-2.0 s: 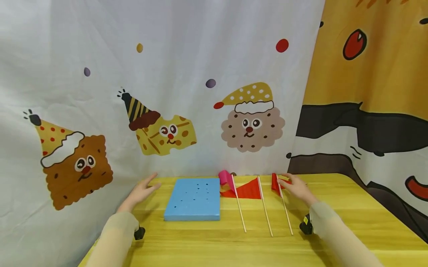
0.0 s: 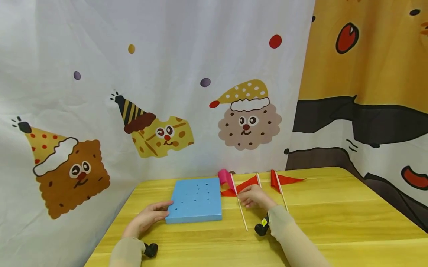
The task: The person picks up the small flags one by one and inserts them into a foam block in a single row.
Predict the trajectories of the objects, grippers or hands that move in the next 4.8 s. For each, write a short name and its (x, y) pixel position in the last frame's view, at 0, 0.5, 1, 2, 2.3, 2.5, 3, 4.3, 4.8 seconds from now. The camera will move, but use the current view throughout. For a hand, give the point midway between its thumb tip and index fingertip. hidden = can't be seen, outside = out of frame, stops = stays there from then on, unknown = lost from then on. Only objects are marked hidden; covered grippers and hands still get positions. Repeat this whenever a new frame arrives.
pink pennant flag on stick: (237, 194) (237, 195) (238, 195) (240, 192) (240, 188) (239, 183) (238, 172) (211, 151) (195, 151)
right hand: (240, 197) (239, 206) (243, 206) (242, 196) (242, 193) (241, 190) (241, 180) (212, 164) (195, 163)

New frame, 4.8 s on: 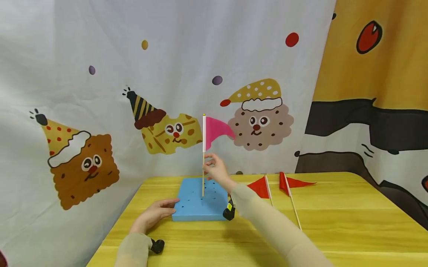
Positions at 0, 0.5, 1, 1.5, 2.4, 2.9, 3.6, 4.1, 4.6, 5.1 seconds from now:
pink pennant flag on stick: (204, 150) (193, 154) (191, 157) (187, 159) (186, 160) (191, 153) (191, 152) (189, 157) stops
right hand: (203, 162) (191, 166) (189, 169) (187, 172) (187, 176) (190, 168) (192, 168) (191, 172) (199, 176) (247, 182)

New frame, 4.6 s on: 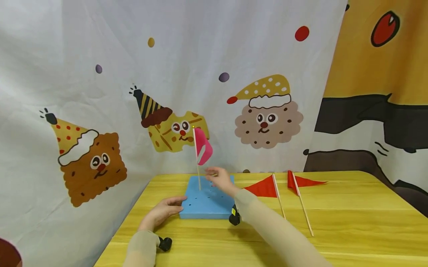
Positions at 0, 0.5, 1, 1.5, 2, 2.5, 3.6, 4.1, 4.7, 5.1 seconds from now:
red pennant flag on stick: (278, 197) (278, 197) (278, 197) (279, 198) (279, 199) (283, 197) (268, 164) (245, 156) (223, 146) (216, 146)
right hand: (206, 174) (255, 181) (281, 199) (280, 203) (283, 208) (285, 204) (270, 174) (246, 169) (221, 157) (215, 158)

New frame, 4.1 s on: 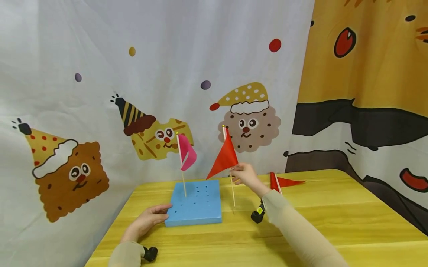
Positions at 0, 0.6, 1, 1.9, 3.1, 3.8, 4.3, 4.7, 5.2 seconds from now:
red pennant flag on stick: (229, 159) (207, 151) (201, 151) (195, 157) stops
right hand: (230, 171) (206, 162) (200, 163) (195, 168) (220, 165) (276, 178) (285, 194) (285, 201) (288, 204)

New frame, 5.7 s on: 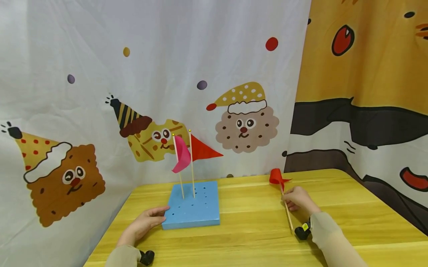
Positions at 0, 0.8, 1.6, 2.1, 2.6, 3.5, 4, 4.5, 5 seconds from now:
curled red pennant flag on stick: (283, 194) (280, 179) (265, 165) (242, 166) (221, 160) (207, 152) (205, 152) (204, 155) (202, 156)
right hand: (284, 199) (282, 185) (267, 172) (244, 172) (223, 170) (207, 162) (204, 161) (203, 163) (204, 166)

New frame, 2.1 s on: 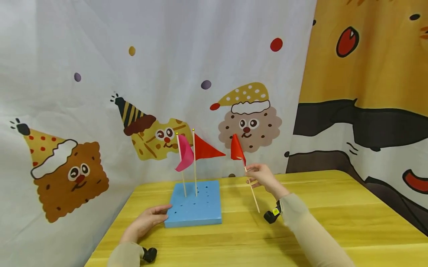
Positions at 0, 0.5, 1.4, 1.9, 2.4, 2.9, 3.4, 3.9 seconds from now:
curled red pennant flag on stick: (245, 165) (224, 160) (210, 152) (208, 152) (207, 154) stops
right hand: (246, 172) (226, 169) (210, 161) (207, 160) (206, 162) (206, 165) stops

